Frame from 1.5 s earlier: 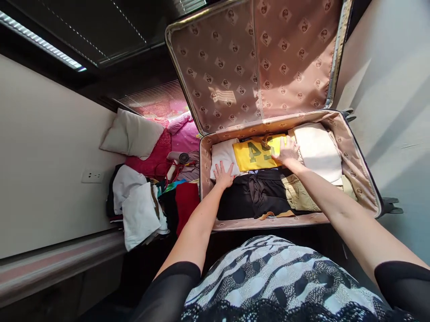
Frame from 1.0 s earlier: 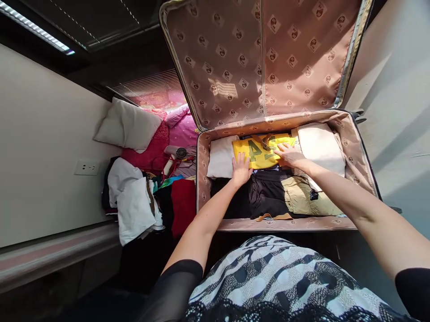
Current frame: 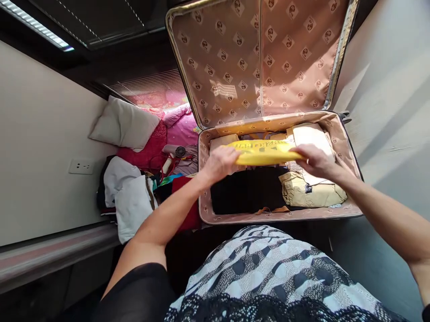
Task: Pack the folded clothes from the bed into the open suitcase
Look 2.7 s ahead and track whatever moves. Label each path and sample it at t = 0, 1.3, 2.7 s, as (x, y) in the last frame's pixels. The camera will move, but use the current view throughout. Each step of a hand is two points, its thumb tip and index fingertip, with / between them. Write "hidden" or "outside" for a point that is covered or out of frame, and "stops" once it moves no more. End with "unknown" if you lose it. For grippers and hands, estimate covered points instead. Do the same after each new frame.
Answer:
yellow numbered jersey: (265, 153) (254, 174) (147, 207)
left hand: (234, 158)/(240, 156) (245, 193)/(252, 180) (148, 211)/(137, 198)

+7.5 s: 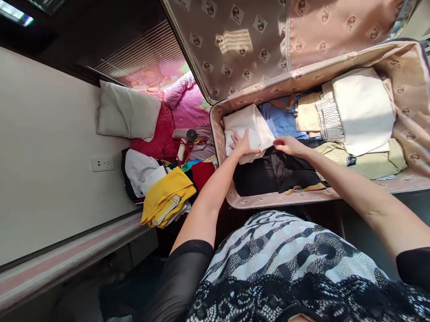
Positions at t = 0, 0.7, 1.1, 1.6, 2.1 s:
cream folded garment: (363, 110) (365, 110) (360, 102) (359, 108) (348, 118)
left hand: (258, 153)/(246, 132) (294, 175)/(294, 168) (306, 161)/(305, 156) (337, 117)/(341, 115) (337, 114)/(332, 118)
right hand: (276, 148)/(272, 145) (313, 126)/(341, 111) (344, 120)/(359, 105) (357, 123)/(377, 112) (367, 137)/(353, 133)

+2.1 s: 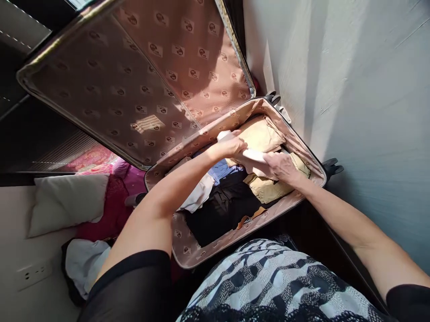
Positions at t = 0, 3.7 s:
cream folded garment: (247, 154) (167, 181)
khaki folded shorts: (274, 185) (196, 206)
left hand: (242, 151)/(242, 154) (201, 209)/(200, 204)
right hand: (269, 161)/(263, 159) (206, 201)/(206, 185)

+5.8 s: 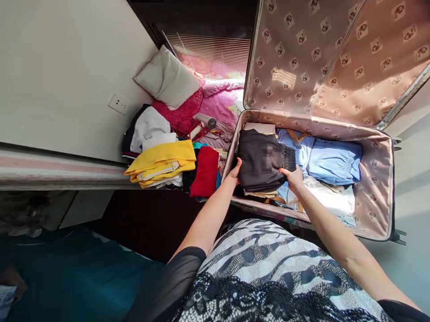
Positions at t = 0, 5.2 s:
black folded shorts: (263, 161) (207, 114)
right hand: (279, 169)/(286, 164) (182, 135)/(180, 128)

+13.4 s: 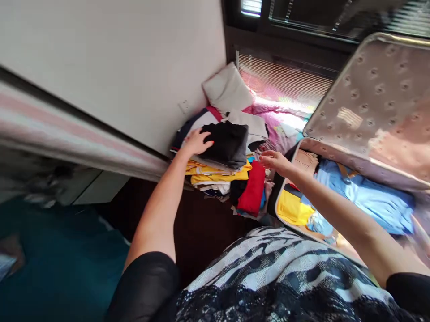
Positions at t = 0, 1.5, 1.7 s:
right hand: (256, 158)/(260, 159) (322, 228)/(322, 226) (329, 240)/(327, 237)

